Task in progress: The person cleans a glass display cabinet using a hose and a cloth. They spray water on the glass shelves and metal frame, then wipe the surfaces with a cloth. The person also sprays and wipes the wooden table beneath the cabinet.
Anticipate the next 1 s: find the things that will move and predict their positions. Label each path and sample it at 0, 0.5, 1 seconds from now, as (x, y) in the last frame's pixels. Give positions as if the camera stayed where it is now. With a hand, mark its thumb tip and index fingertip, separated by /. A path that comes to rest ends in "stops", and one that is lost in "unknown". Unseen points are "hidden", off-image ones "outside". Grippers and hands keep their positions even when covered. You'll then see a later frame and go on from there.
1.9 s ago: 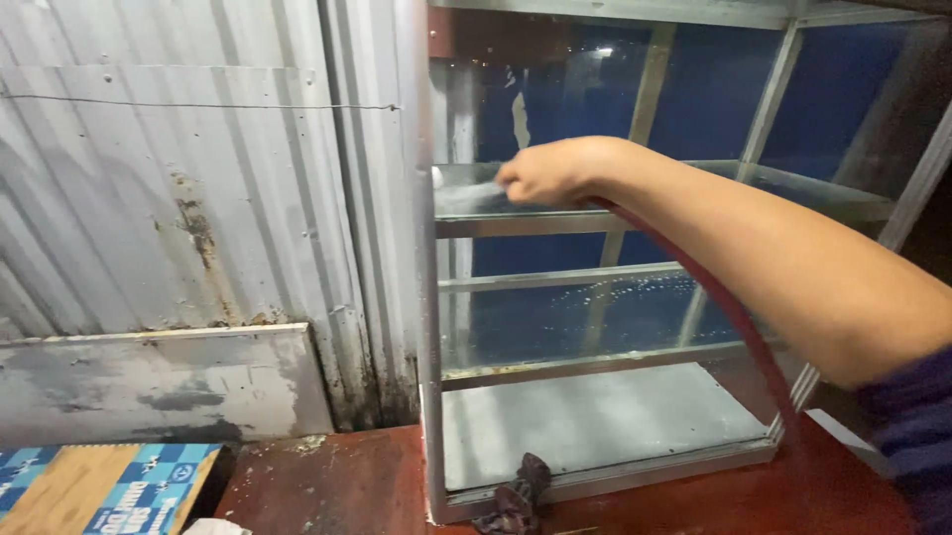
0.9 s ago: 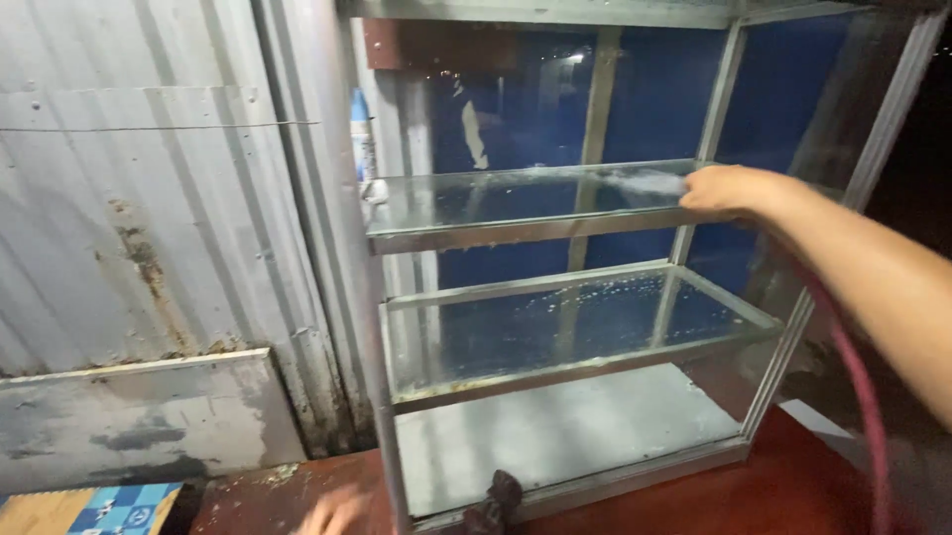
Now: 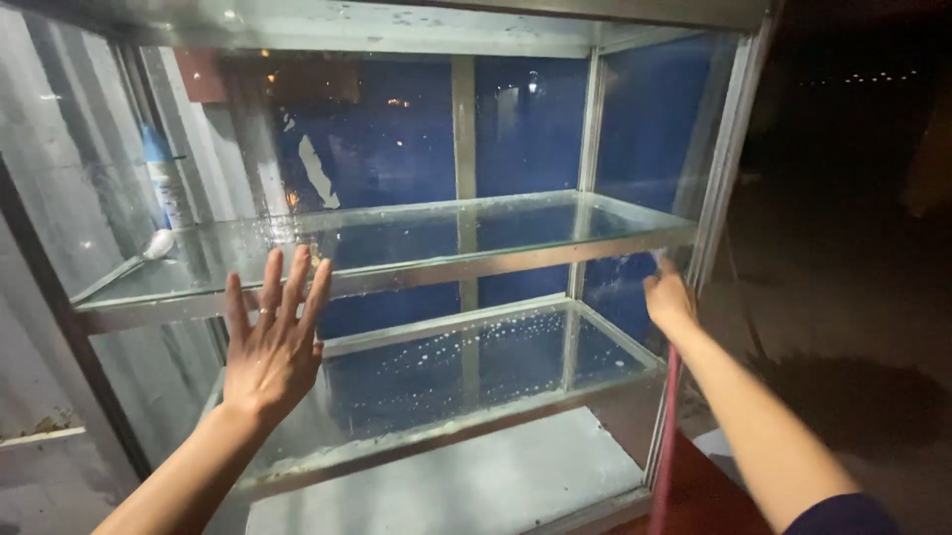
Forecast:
red water hose with valve nozzle: (671, 394) (665, 391) (768, 438)
right hand: (649, 276)/(660, 262) (656, 274)/(668, 256) (695, 254)/(699, 253)

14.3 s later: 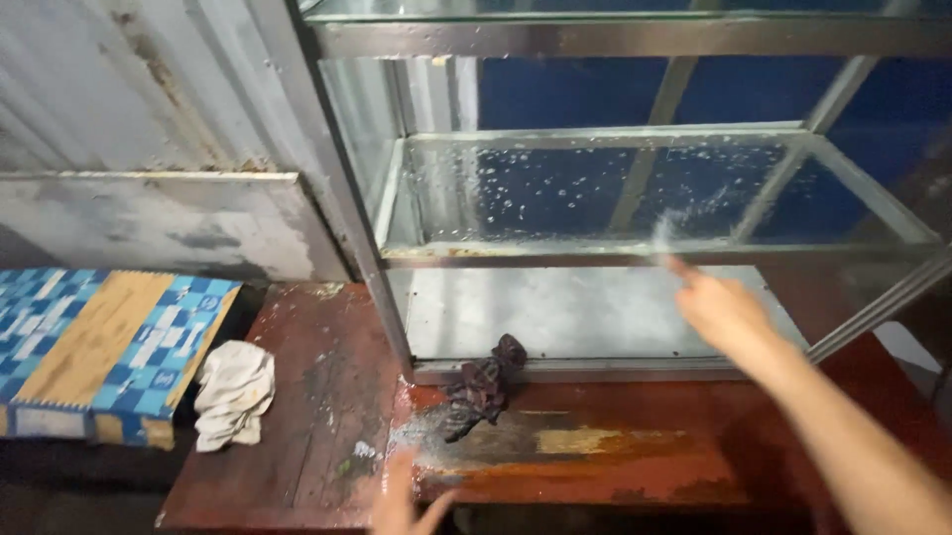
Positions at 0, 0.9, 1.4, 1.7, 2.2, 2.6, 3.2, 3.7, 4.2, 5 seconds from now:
red water hose with valve nozzle: hidden (424, 345) (370, 340) (370, 337) (520, 355) (518, 358) (394, 371) (469, 354) (499, 346) (465, 336)
dark cleaning cloth: (479, 389) (476, 368) (444, 247) (435, 243) (698, 242) (688, 305) (401, 301) (623, 251) (596, 254) (615, 235)
left hand: (472, 483)/(440, 432) (430, 401)/(447, 371) (372, 357)/(396, 346) (380, 357)/(377, 383) (535, 373)/(544, 388) (522, 376)/(526, 395) (397, 399)/(411, 393) (469, 382)/(482, 371) (504, 372)/(512, 370) (471, 364)/(475, 378)
right hand: (672, 277)/(665, 277) (474, 391)/(473, 360) (437, 226)/(416, 172) (427, 257)/(394, 213) (680, 231)/(679, 212) (717, 293)/(711, 275) (451, 253)/(433, 261) (668, 246)/(664, 220) (618, 255)/(616, 245) (657, 229)/(643, 209)

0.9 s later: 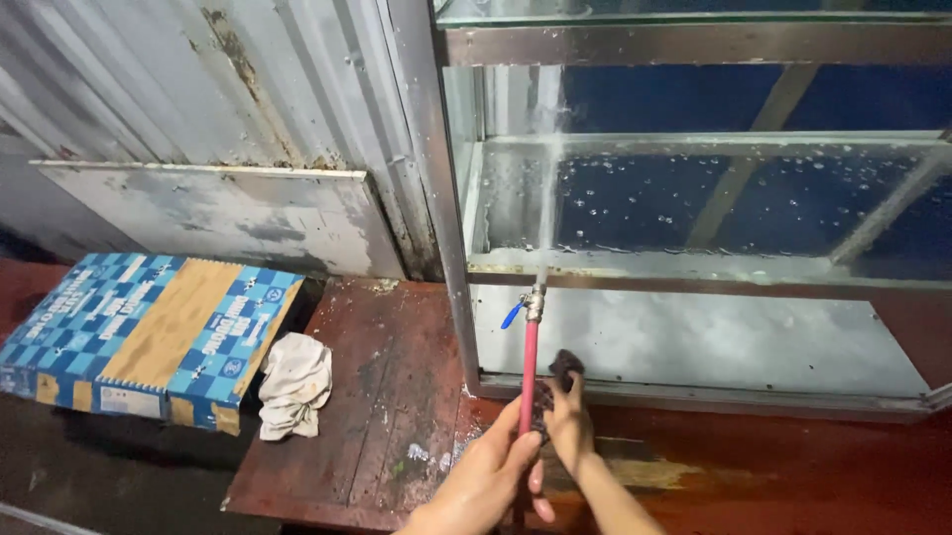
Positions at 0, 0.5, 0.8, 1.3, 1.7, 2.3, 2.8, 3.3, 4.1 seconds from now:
red water hose with valve nozzle: (530, 372) (482, 367) (485, 365) (648, 397) (644, 399) (494, 394) (573, 383) (605, 376) (566, 361)
dark cleaning cloth: (556, 386) (572, 273) (539, 259) (844, 273) (815, 341) (491, 315) (745, 277) (707, 277) (730, 257)
left hand: (540, 435)/(553, 401) (488, 387)/(505, 373) (495, 387)/(491, 415) (669, 420)/(671, 434) (649, 420)/(652, 442) (499, 427)/(508, 418) (576, 415)/(584, 401) (613, 406)/(616, 402) (573, 393)/(576, 408)
right hand: (549, 408)/(549, 376) (547, 243)/(532, 185) (521, 271)/(490, 223) (812, 257)/(810, 234) (847, 328)/(839, 306) (538, 265)/(519, 273) (793, 272)/(790, 243) (726, 278)/(724, 266) (775, 251)/(759, 227)

